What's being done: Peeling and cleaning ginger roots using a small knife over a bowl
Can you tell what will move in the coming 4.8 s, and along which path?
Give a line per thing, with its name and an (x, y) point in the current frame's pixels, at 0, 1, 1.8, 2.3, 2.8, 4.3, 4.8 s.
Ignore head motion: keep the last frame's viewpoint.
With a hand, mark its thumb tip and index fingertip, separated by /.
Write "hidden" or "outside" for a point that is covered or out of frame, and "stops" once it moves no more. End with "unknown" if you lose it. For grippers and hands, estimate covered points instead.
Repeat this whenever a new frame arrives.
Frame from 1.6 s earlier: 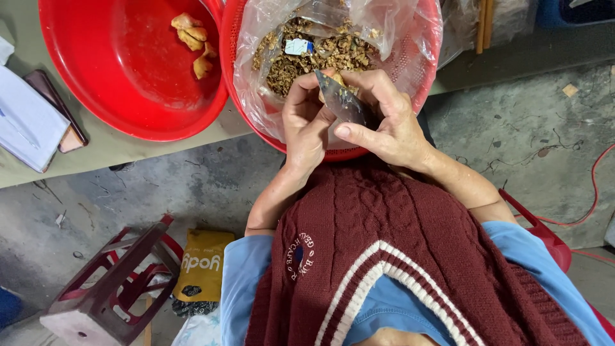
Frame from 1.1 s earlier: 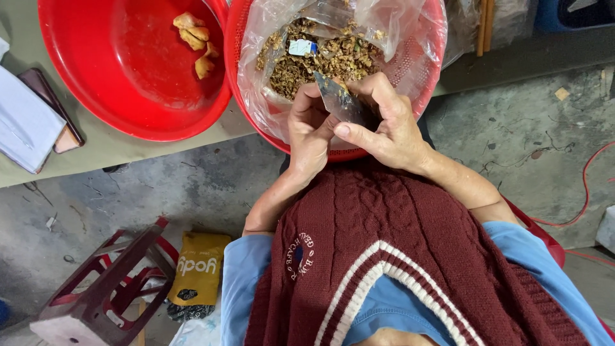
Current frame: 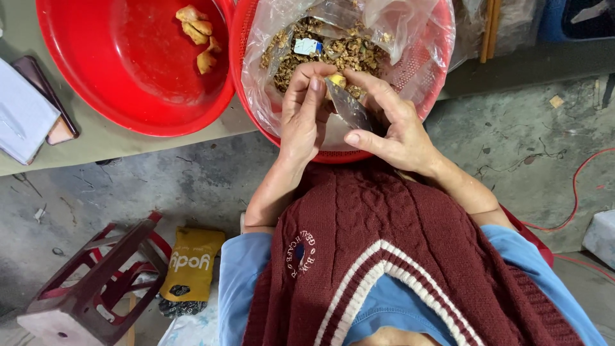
knobby ginger root: (335, 84) (344, 80) (347, 85) (353, 80) (352, 83) (346, 82) (343, 84)
steel knife with wooden handle: (357, 115) (365, 113) (376, 103) (371, 109) (374, 112) (389, 114) (385, 112)
left hand: (316, 79)/(331, 73) (340, 85)/(339, 70) (335, 85)/(344, 72) (344, 88)/(342, 75) (344, 91)/(342, 74) (327, 85)/(336, 69) (336, 86)/(334, 69)
right hand: (346, 135)/(349, 73) (354, 133)/(362, 67) (368, 123)/(368, 63) (358, 128)/(363, 66) (355, 127)/(359, 68) (388, 111)/(362, 71) (386, 107)/(358, 68)

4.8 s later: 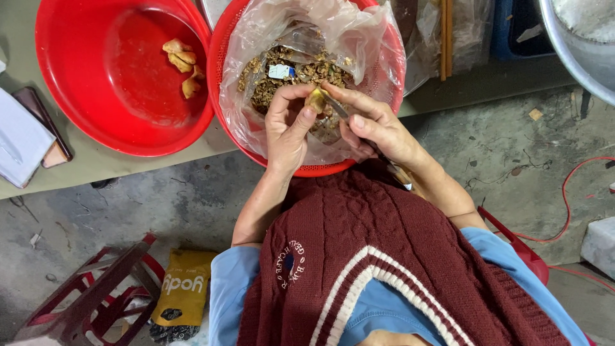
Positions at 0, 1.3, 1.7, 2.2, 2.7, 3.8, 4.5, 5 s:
knobby ginger root: (316, 102) (309, 100) (316, 88) (315, 90) (309, 94) (320, 101) (322, 106) (327, 112)
steel knife with wooden handle: (354, 125) (354, 119) (348, 129) (344, 126) (339, 133) (333, 124) (327, 129) (333, 131)
left hand: (309, 104)/(308, 88) (288, 90)/(315, 83) (303, 87)/(314, 70) (303, 90)/(314, 73) (295, 94)/(308, 74) (303, 108)/(321, 94) (301, 104)/(323, 91) (310, 109)/(331, 100)
right hand: (353, 121)/(328, 87) (352, 112)/(329, 83) (334, 129)/(328, 71) (337, 127)/(324, 72) (330, 133)/(322, 75) (317, 142)/(329, 98) (312, 148)/(329, 101) (317, 153)/(338, 113)

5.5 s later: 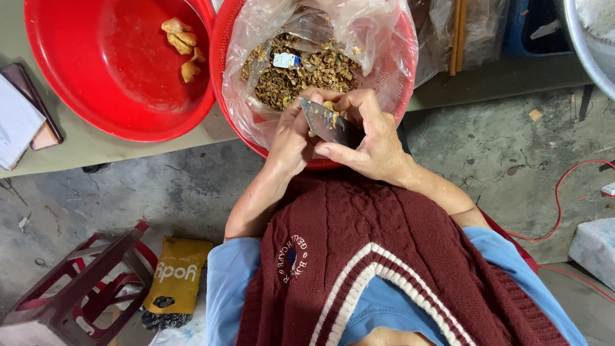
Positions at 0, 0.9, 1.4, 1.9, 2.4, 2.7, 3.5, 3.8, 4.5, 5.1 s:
knobby ginger root: (328, 107) (323, 107) (327, 121) (316, 79) (326, 83) (328, 80) (329, 85) (332, 84) (329, 86) (338, 96)
steel knife with wooden handle: (338, 128) (338, 127) (341, 124) (338, 113) (336, 112) (339, 114) (340, 117) (342, 113) (339, 115) (347, 120)
left hand: (315, 96)/(336, 91) (307, 98)/(327, 94) (313, 108)/(334, 100) (295, 73)/(317, 62) (304, 85)/(319, 73) (304, 83)/(319, 64) (322, 95)/(321, 74) (331, 129)/(323, 75) (331, 142)/(321, 80) (340, 136)/(327, 90)
right hand: (321, 147)/(343, 108) (321, 144)/(340, 105) (331, 142)/(351, 110) (327, 134)/(340, 71) (320, 137)/(343, 75) (320, 137)/(342, 66) (323, 143)/(344, 77) (324, 135)/(345, 69) (322, 137)/(340, 72) (330, 146)/(349, 91)

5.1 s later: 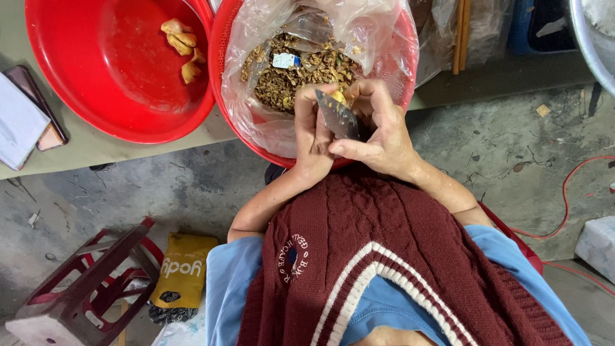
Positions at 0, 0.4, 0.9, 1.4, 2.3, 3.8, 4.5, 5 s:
knobby ginger root: (337, 98) (331, 92) (344, 102) (325, 98) (316, 90) (315, 90) (320, 94) (316, 91)
steel knife with wooden handle: (346, 122) (342, 121) (349, 118) (380, 116) (364, 118) (370, 118) (369, 122) (368, 117)
left hand: (339, 139)/(326, 91) (324, 124)/(313, 83) (323, 112)/(334, 93) (305, 90)/(329, 76) (300, 79)/(318, 70) (317, 95)/(321, 68) (323, 109)/(319, 78) (311, 100)/(317, 76)
right hand: (328, 149)/(348, 93) (326, 151)/(342, 81) (332, 141)/(345, 90) (370, 100)/(358, 62) (362, 110)/(334, 78) (367, 111)/(344, 72) (370, 116)/(328, 86) (371, 108)/(329, 78)

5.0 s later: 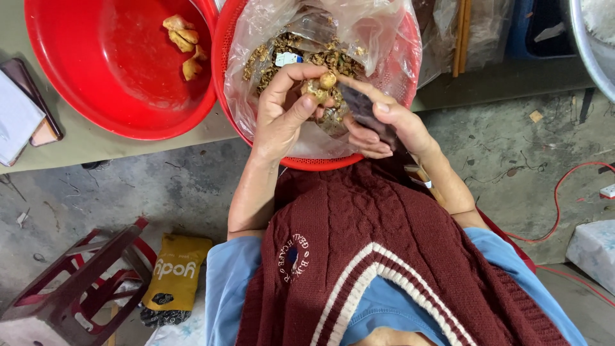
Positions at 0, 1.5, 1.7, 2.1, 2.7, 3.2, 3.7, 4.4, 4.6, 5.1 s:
knobby ginger root: (319, 89) (336, 91) (337, 95) (343, 102) (340, 99) (339, 99) (337, 99) (332, 94) stops
steel knife with wooden handle: (371, 117) (346, 124) (345, 127) (349, 129) (348, 130) (351, 123) stops
left hand: (314, 98)/(321, 75) (334, 111)/(323, 86) (335, 118)/(322, 93) (341, 127)/(326, 108) (334, 120)/(325, 97) (333, 121)/(321, 104) (329, 123)/(316, 101) (308, 102)/(316, 90) (311, 102)/(319, 89) (320, 101)/(321, 84)
right hand: (374, 108)/(332, 77) (337, 148)/(344, 80) (335, 150)/(344, 89) (331, 156)/(341, 98) (334, 156)/(345, 98) (327, 150)/(337, 95) (328, 146)/(336, 96) (330, 141)/(340, 89) (332, 144)/(345, 84) (331, 144)/(343, 79)

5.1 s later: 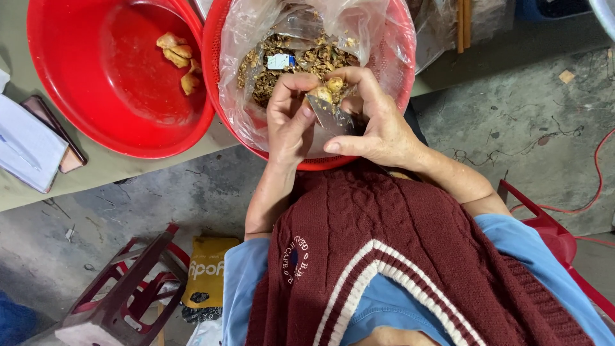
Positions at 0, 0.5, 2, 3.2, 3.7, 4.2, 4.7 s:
knobby ginger root: (327, 92) (327, 96) (324, 100) (308, 114) (307, 101) (309, 98) (305, 97)
steel knife with wooden handle: (341, 119) (342, 121) (339, 121) (346, 119) (363, 121) (366, 124) (368, 118)
left hand: (311, 102)/(311, 83) (321, 113)/(315, 90) (326, 127)/(309, 109) (321, 129)/(296, 100) (319, 114)/(295, 86) (323, 111)/(293, 83) (314, 110)/(287, 85)
right hand: (327, 145)/(332, 76) (324, 146)/(328, 72) (317, 145)/(317, 80) (326, 144)/(328, 93) (345, 125)/(328, 68) (349, 116)/(328, 65) (358, 104)/(327, 68)

